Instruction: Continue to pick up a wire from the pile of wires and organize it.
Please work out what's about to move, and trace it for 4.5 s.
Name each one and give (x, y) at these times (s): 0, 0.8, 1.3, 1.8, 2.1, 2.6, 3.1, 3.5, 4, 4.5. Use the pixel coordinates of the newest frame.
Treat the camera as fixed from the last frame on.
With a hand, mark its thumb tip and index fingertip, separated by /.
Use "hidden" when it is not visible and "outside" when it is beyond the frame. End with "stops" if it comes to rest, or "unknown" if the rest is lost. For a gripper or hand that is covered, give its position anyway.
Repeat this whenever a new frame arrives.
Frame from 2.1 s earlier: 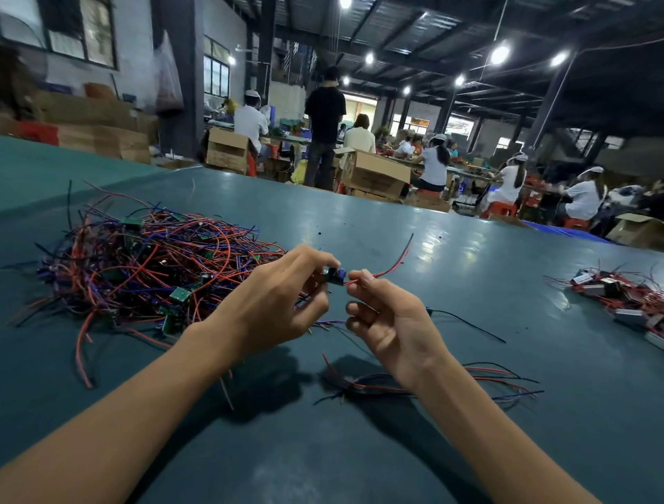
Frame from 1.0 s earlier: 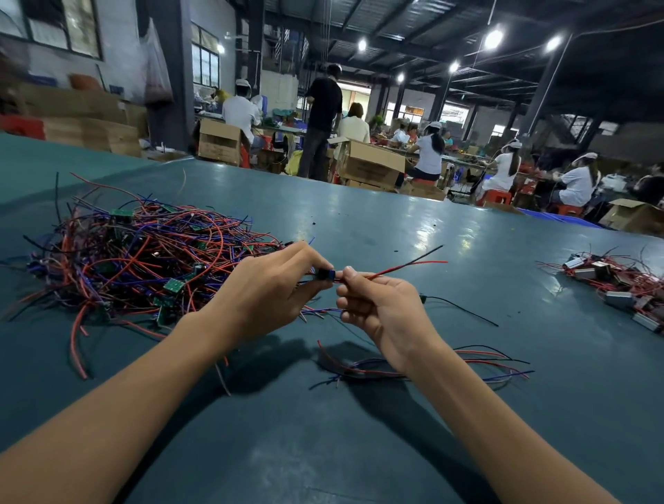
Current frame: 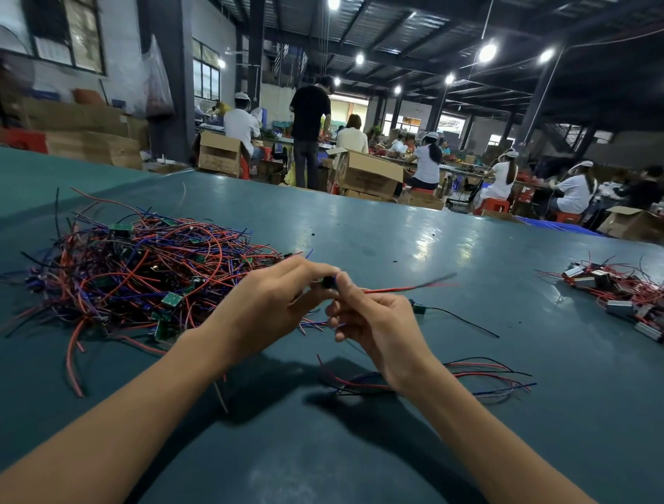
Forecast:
small circuit board with red, black and blue wires: (329, 282) (375, 277) (358, 275) (359, 289) (358, 286) (394, 278) (415, 312) stops
small circuit board with red, black and blue wires: hidden hidden hidden hidden hidden hidden hidden hidden (256, 264) (327, 284)
left hand: (326, 289)/(332, 267) (296, 279)/(288, 293) (270, 254)/(265, 273) (270, 250)/(246, 283) (272, 250)/(254, 282) (315, 263)/(312, 280) (346, 282)/(344, 272) (246, 284)/(237, 270) (271, 264)/(264, 259) (325, 288)/(337, 273)
right hand: (339, 278)/(324, 300) (381, 276)/(371, 286) (375, 282)/(363, 281) (376, 274)/(368, 288) (378, 273)/(371, 286) (436, 277)/(435, 281) (466, 304)/(462, 301) (441, 278)/(464, 248) (359, 311)/(347, 301) (353, 282)/(337, 275)

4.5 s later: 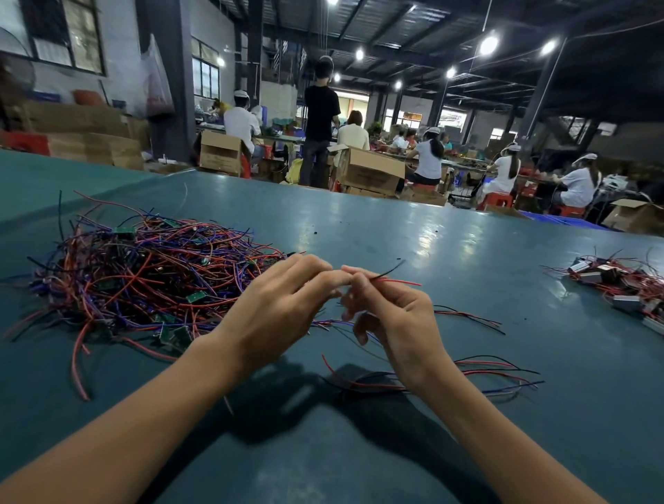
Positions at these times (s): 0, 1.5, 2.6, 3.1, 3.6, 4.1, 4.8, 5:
small circuit board with red, black and blue wires: (332, 284) (318, 303) (342, 278) (299, 269) (316, 262) (334, 264) (386, 284) (403, 283)
left hand: (330, 287)/(341, 272) (326, 292)/(328, 317) (338, 272)/(345, 275) (303, 261)/(302, 271) (313, 264)/(347, 263) (327, 265)/(338, 261) (323, 298)/(328, 285) (322, 300)/(327, 288)
right hand: (359, 282)/(342, 274) (392, 264)/(382, 281) (343, 283)/(323, 305) (323, 326)/(326, 361) (411, 261)/(387, 304) (379, 274)/(363, 300) (424, 273)/(416, 279) (443, 279)/(440, 281)

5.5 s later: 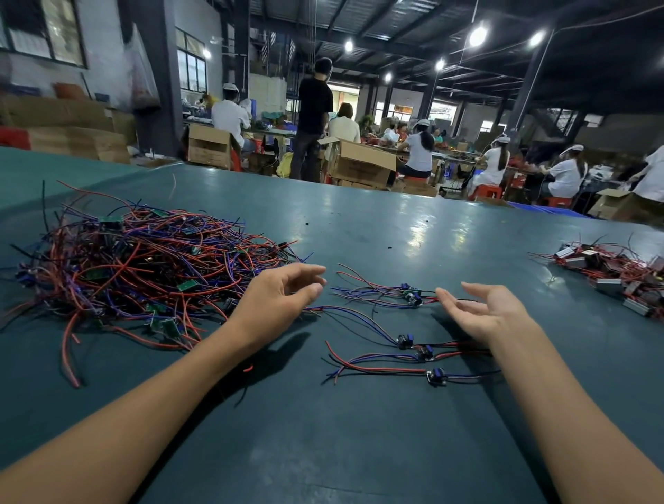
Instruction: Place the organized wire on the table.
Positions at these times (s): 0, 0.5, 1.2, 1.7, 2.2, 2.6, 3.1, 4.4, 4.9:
small circuit board with red, black and blue wires: hidden hidden (244, 256) (248, 212) (297, 219) (333, 252) (320, 282) (288, 249) (307, 254)
left hand: (318, 289)/(325, 271) (259, 277)/(248, 270) (258, 248)/(254, 256) (253, 218)/(246, 217) (291, 228)/(313, 227) (328, 248)/(337, 275) (321, 274)/(325, 298) (286, 239)/(303, 251) (308, 257)/(315, 260)
right hand: (452, 290)/(445, 296) (435, 266)/(428, 263) (361, 299)/(348, 297) (361, 303)/(348, 300) (342, 284)/(333, 282) (350, 252)/(328, 252) (383, 248)/(374, 259) (295, 311)/(304, 350) (342, 257)/(328, 264)

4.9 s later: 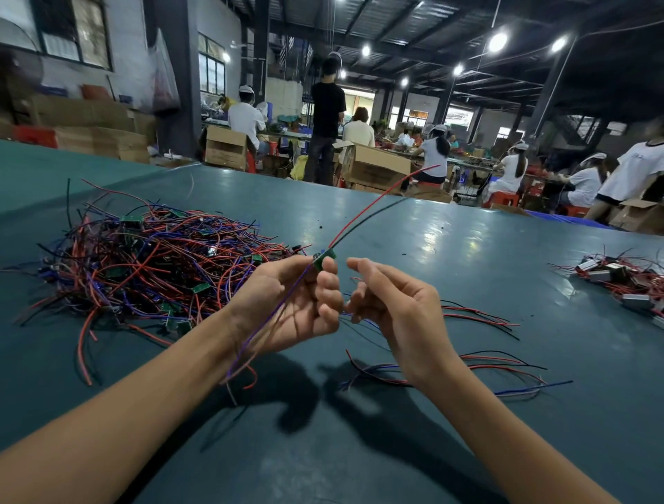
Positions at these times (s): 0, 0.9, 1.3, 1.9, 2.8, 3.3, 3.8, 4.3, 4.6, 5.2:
small circuit board with red, black and blue wires: (324, 259) (392, 251) (466, 331) (437, 362) stops
small circuit board with red, black and blue wires: hidden hidden hidden hidden hidden hidden (315, 259) (326, 256) (350, 275) (413, 239)
left hand: (325, 262)/(332, 266) (342, 278)/(348, 283) (383, 347)/(398, 339) (271, 282)/(269, 273) (253, 259)/(253, 255) (276, 289)/(262, 284) (320, 268)/(313, 252) (327, 262)/(339, 250) (350, 291)/(360, 274) (350, 283)/(347, 276)
right hand: (360, 263)/(344, 270) (424, 246)/(411, 251) (502, 305)/(490, 307) (447, 296)/(446, 296) (397, 313)/(397, 314) (397, 313)/(396, 314) (373, 312)/(371, 308) (388, 292)/(368, 279) (372, 298)/(352, 269) (413, 250)/(399, 252)

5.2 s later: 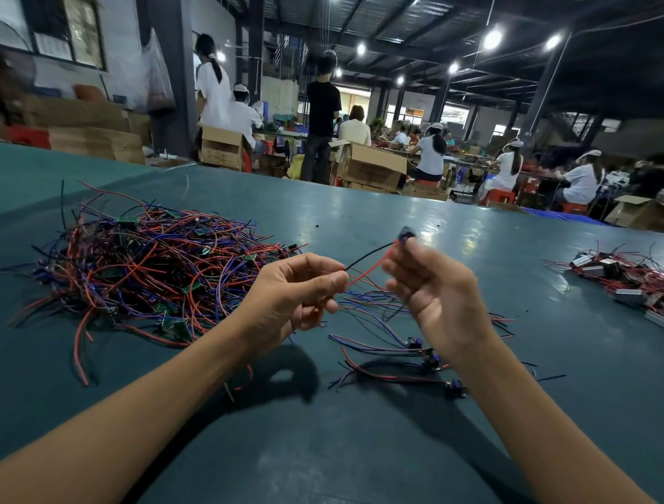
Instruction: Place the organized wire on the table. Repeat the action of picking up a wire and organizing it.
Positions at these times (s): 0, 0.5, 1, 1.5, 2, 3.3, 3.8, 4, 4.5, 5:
small circuit board with red, black and blue wires: (406, 236) (460, 263) (441, 280) hidden hidden (430, 305) (430, 305) (430, 305) hidden hidden
small circuit board with red, black and blue wires: hidden hidden hidden hidden hidden hidden (267, 262) (302, 283) (297, 275) (303, 276)
left hand: (345, 280)/(342, 273) (293, 259)/(294, 277) (291, 263)/(289, 280) (277, 297)/(275, 292) (287, 270)/(279, 271) (220, 262)/(212, 255) (285, 271)/(275, 260) (322, 289)/(320, 276) (319, 281)/(299, 256) (297, 286)/(302, 266)
right hand: (407, 247)/(393, 249) (457, 262)/(449, 268) (435, 279)/(428, 278) (420, 282)/(418, 277) (392, 285)/(380, 279) (313, 333)/(304, 327) (317, 326)/(309, 320) (321, 302)/(323, 310) (364, 276)/(357, 285) (402, 264)/(394, 273)

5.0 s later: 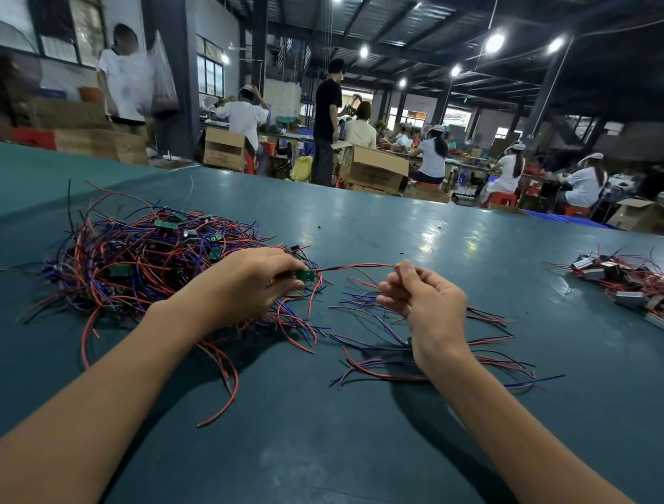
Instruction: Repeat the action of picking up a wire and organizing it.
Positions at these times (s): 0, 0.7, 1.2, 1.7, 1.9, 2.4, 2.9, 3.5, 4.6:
small circuit board with red, black and blue wires: (305, 275) (347, 248) (362, 266) (365, 256) (350, 266) (306, 237) (360, 269) (393, 255) (344, 260)
left hand: (299, 285)/(304, 266) (307, 252)/(305, 246) (321, 260)/(326, 253) (361, 284)/(348, 298) (345, 262)/(355, 274) (311, 239)/(323, 242) (358, 270)/(366, 276) (282, 226)/(289, 243) (312, 241)/(320, 239)
right hand: (403, 264)/(395, 273) (412, 248)/(390, 251) (380, 250)/(358, 256) (388, 255)/(369, 255) (363, 265)/(345, 267) (408, 250)/(389, 261) (365, 267)/(356, 272) (399, 256)/(396, 262) (378, 263)/(367, 262)

